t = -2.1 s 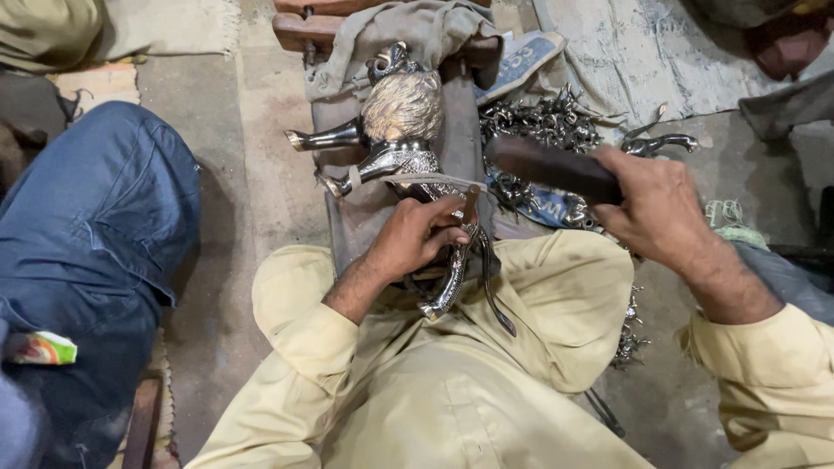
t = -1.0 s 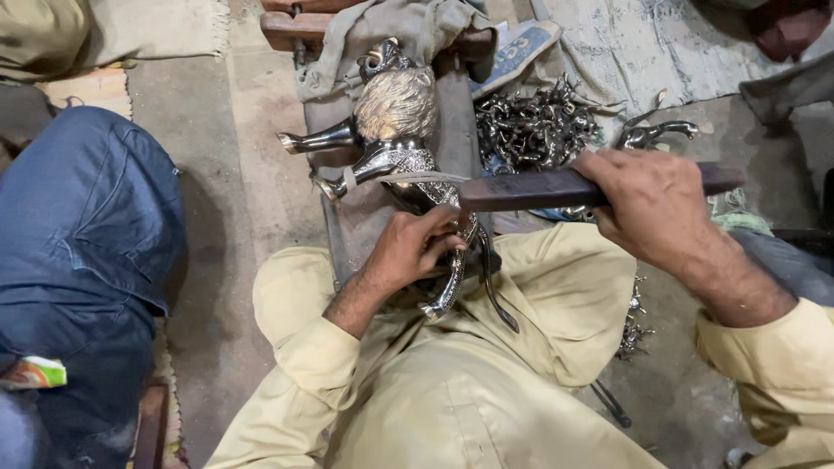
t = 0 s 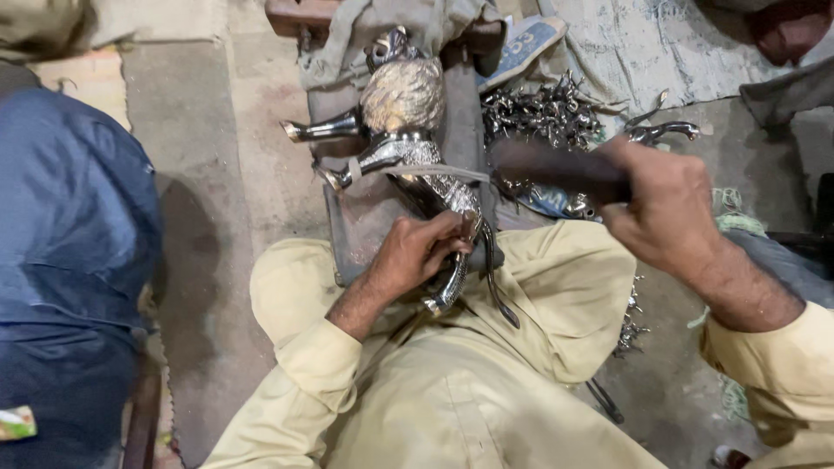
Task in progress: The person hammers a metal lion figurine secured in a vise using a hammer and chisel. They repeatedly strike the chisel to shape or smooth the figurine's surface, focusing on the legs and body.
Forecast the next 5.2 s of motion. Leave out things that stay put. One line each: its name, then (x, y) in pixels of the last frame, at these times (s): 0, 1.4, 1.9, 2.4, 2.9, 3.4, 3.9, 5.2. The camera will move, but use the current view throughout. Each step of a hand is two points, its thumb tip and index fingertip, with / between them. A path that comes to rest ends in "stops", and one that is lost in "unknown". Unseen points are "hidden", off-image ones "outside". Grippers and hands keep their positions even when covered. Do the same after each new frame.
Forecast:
dark wooden striking stick: (586, 173) (581, 181) (594, 206) (546, 253) (577, 228) (594, 174) (595, 186) (598, 202)
small chisel: (467, 227) (463, 238) (470, 241) (415, 212) (468, 227) (467, 237) (467, 241) (472, 247)
left hand: (462, 242)/(464, 222) (457, 255)/(459, 237) (460, 255)/(463, 240) (428, 248)/(429, 224) (463, 258)/(464, 228) (457, 260)/(463, 229) (460, 263)/(465, 233) (464, 270)/(467, 238)
right hand: (601, 191)/(595, 157) (591, 199)/(589, 171) (591, 215)/(578, 185) (527, 287)/(530, 270) (558, 249)/(569, 222) (595, 206)/(598, 169) (602, 217)/(594, 180) (601, 224)/(600, 189)

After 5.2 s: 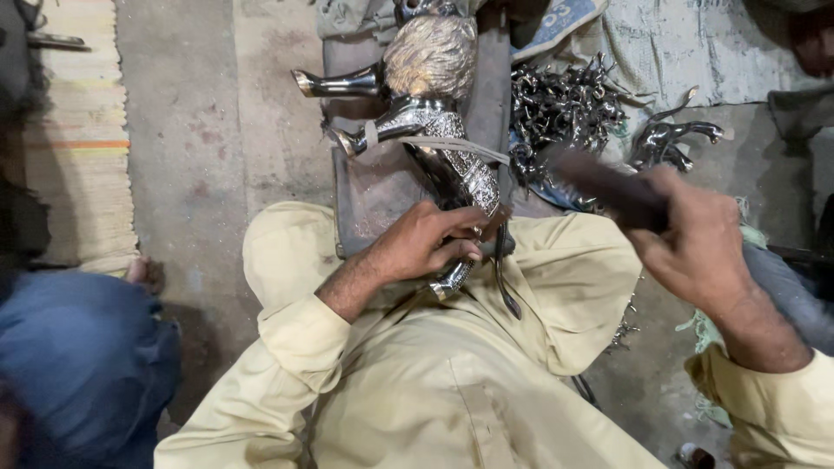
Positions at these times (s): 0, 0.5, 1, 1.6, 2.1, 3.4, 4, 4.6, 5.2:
dark wooden striking stick: (632, 198) (632, 190) (618, 225) (635, 204) (645, 202) (558, 245) (612, 133) (591, 112) (566, 102)
small chisel: (491, 225) (490, 231) (491, 237) (493, 237) (493, 238) (448, 146) (454, 147) (445, 142) (452, 159)
left hand: (479, 248)/(487, 216) (477, 255)/(487, 224) (476, 260)/(494, 232) (471, 256)/(492, 234) (472, 259)/(489, 240) (459, 179)/(451, 157) (454, 168)/(452, 148) (444, 168)/(445, 146) (452, 178)/(449, 157)
right hand: (630, 222)/(637, 185) (623, 225)/(629, 191) (620, 238)/(619, 204) (627, 232)/(635, 196) (615, 232)/(637, 198) (539, 280)/(544, 260) (600, 155)/(592, 114) (589, 131)/(578, 85) (592, 138)/(594, 88)

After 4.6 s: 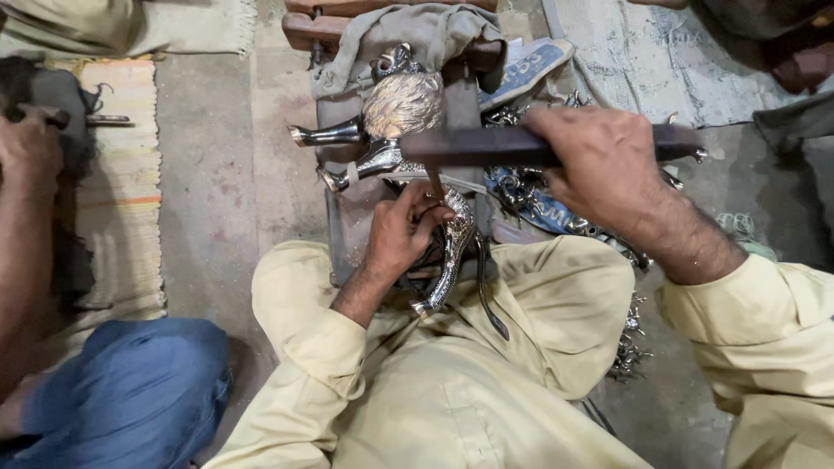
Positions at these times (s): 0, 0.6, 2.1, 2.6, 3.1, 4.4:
dark wooden striking stick: (550, 145) (528, 139) (583, 186) (571, 194) (586, 180) (587, 202)
small chisel: (435, 184) (444, 198) (475, 207) (475, 205) (465, 208) (463, 235)
left hand: (438, 207)/(436, 187) (445, 215)/(440, 196) (465, 229)/(473, 203) (462, 236)/(468, 203) (452, 237)/(461, 210) (462, 256)/(461, 232)
right hand: (553, 161)/(534, 125) (557, 166)/(549, 126) (585, 207)/(590, 178) (586, 222)/(581, 187) (580, 212)/(597, 192) (587, 218)/(597, 195)

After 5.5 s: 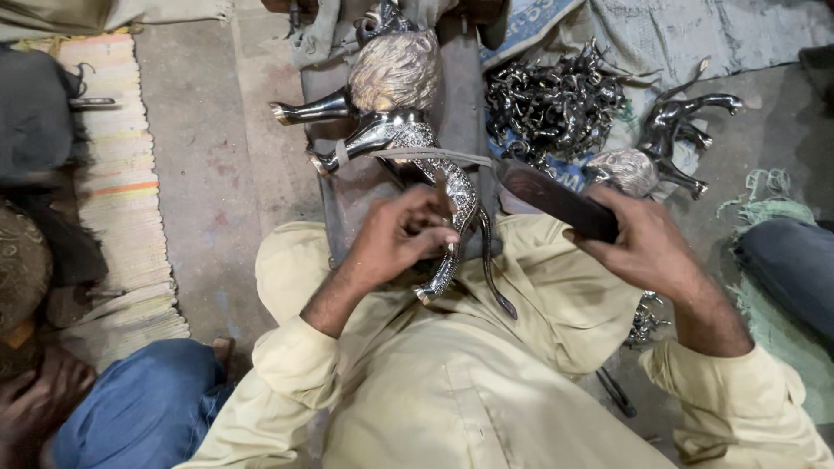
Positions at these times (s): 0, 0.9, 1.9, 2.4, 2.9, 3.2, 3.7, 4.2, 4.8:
dark wooden striking stick: (576, 211) (606, 199) (618, 202) (631, 191) (637, 188) (574, 211) (506, 328) stops
small chisel: (443, 199) (469, 226) (470, 233) (471, 238) (471, 243) (416, 217) (269, 204) (256, 187) (238, 163)
grey rubber strap: (409, 152) (409, 152) (409, 152) (409, 152) (409, 152) (409, 152) (409, 152) (408, 160) (368, 159)
left hand: (451, 235)/(444, 211) (462, 255)/(465, 222) (460, 262)/(461, 233) (456, 267)/(465, 237) (455, 272)/(463, 244) (420, 244)/(421, 229) (288, 215)/(288, 213) (336, 157)/(337, 148) (258, 161)/(245, 155)
right hand: (576, 239)/(583, 211) (594, 219)/(606, 195) (587, 231)/(598, 195) (583, 222)/(602, 205) (587, 223)/(604, 210) (576, 246)/(589, 223) (535, 258)/(535, 240) (490, 187)/(485, 161) (483, 175)/(488, 156)

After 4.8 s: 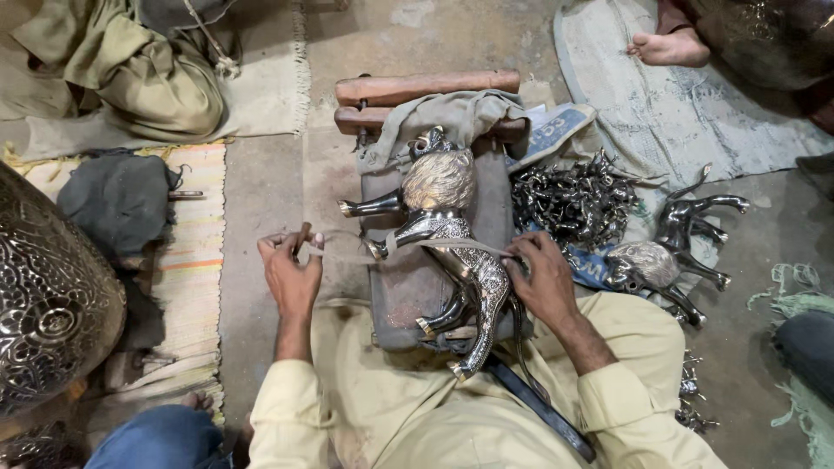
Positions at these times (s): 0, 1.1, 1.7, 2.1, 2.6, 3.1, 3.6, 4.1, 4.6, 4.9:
small chisel: (301, 240) (362, 260) (386, 331) (387, 329) (396, 337) (366, 341) (356, 332) (354, 335) (350, 335) (344, 318)
engraved metal lion figurine: (446, 231) (448, 223) (449, 256) (446, 254) (449, 255) (449, 255) (441, 247) (441, 249) (447, 244) (448, 245)
grey rubber strap: (417, 245) (452, 289) (475, 302) (496, 297) (510, 317) (468, 333) (458, 330) (455, 331) (457, 340) (450, 319)
left hand: (317, 239)/(307, 234) (379, 267)/(370, 240) (408, 326)/(385, 316) (408, 326)/(387, 315) (411, 338)/(389, 303) (368, 334)/(364, 303) (364, 329)/(354, 310) (372, 333)/(358, 319) (369, 349)/(361, 311) (364, 327)/(353, 311)
right hand: (508, 262)/(513, 246) (490, 354)/(503, 345) (559, 299)/(579, 297) (584, 308)/(599, 297) (599, 310)/(623, 322) (561, 374)/(557, 339) (550, 314)/(547, 290) (554, 305)/(543, 286) (612, 309)/(584, 327) (580, 300)/(557, 287)

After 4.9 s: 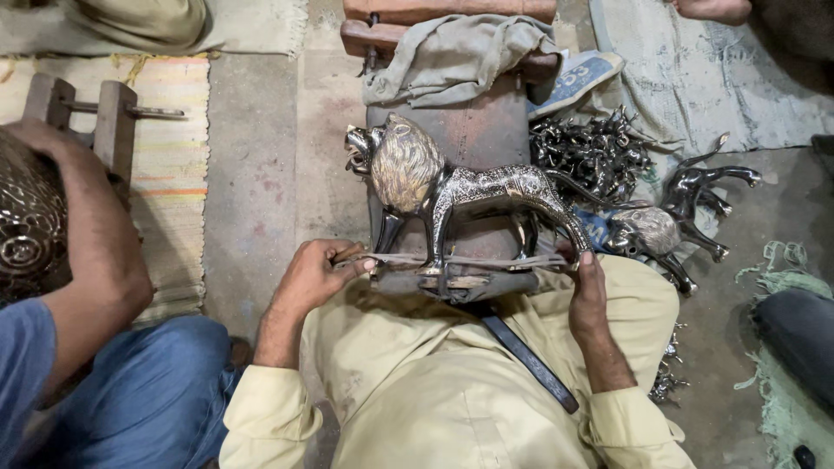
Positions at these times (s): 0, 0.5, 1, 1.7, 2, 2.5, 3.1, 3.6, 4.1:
dark wooden striking stick: (525, 356) (497, 329) (462, 280) (460, 288) (463, 281) (459, 279) (460, 282) (455, 276) (455, 278)
grey rubber strap: (467, 262) (457, 265) (407, 261) (418, 258) (430, 256) (429, 251) (421, 252) (420, 243) (412, 238)
left hand: (370, 267)/(358, 252) (371, 268)/(355, 251) (371, 272)/(365, 262) (347, 225)/(364, 204) (389, 194)/(395, 185) (388, 200)/(386, 196) (406, 208)/(402, 196) (402, 198)/(396, 186) (402, 206)/(396, 190)
right hand: (590, 257)/(566, 244) (472, 322)/(490, 311) (430, 275)/(427, 267) (429, 279)/(427, 269) (433, 270)/(430, 263) (432, 269)/(429, 260) (431, 270)/(427, 263) (425, 265)/(422, 256) (424, 269)/(423, 257)

